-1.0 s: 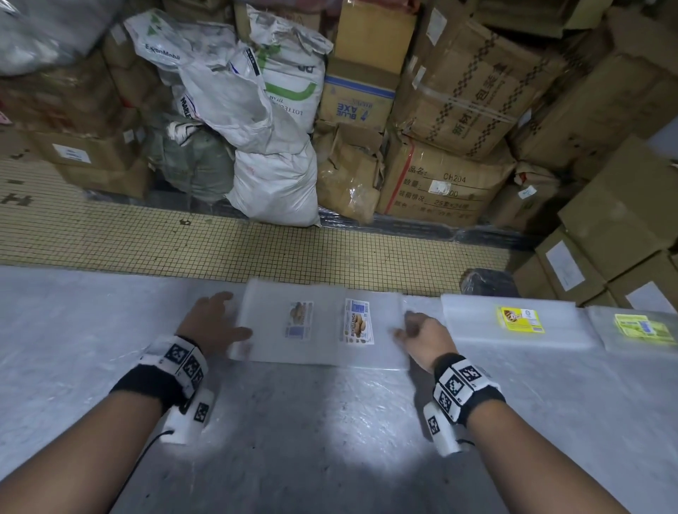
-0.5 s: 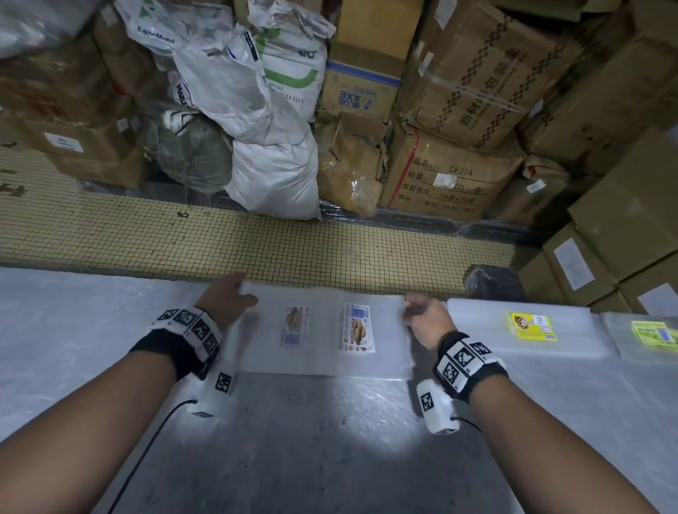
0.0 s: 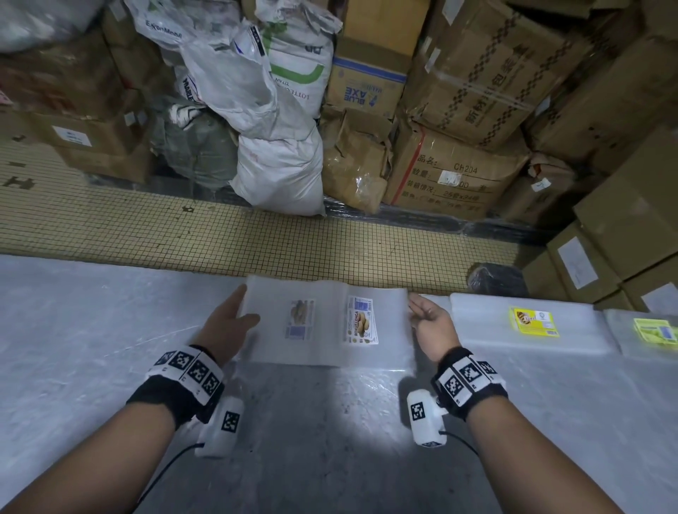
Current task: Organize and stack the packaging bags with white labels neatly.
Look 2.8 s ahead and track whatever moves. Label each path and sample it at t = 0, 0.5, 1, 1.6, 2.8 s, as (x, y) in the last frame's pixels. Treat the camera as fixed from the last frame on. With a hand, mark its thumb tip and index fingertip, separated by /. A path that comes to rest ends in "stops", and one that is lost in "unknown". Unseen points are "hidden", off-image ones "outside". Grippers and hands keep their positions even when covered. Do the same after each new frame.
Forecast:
left hand: (254, 317)/(253, 285) (252, 338)/(240, 300) (318, 338)/(308, 276) (284, 329)/(270, 272) (236, 364)/(216, 324)
right hand: (413, 324)/(408, 298) (414, 342)/(407, 316) (366, 321)/(381, 282) (376, 316)/(396, 279) (412, 365)/(416, 344)

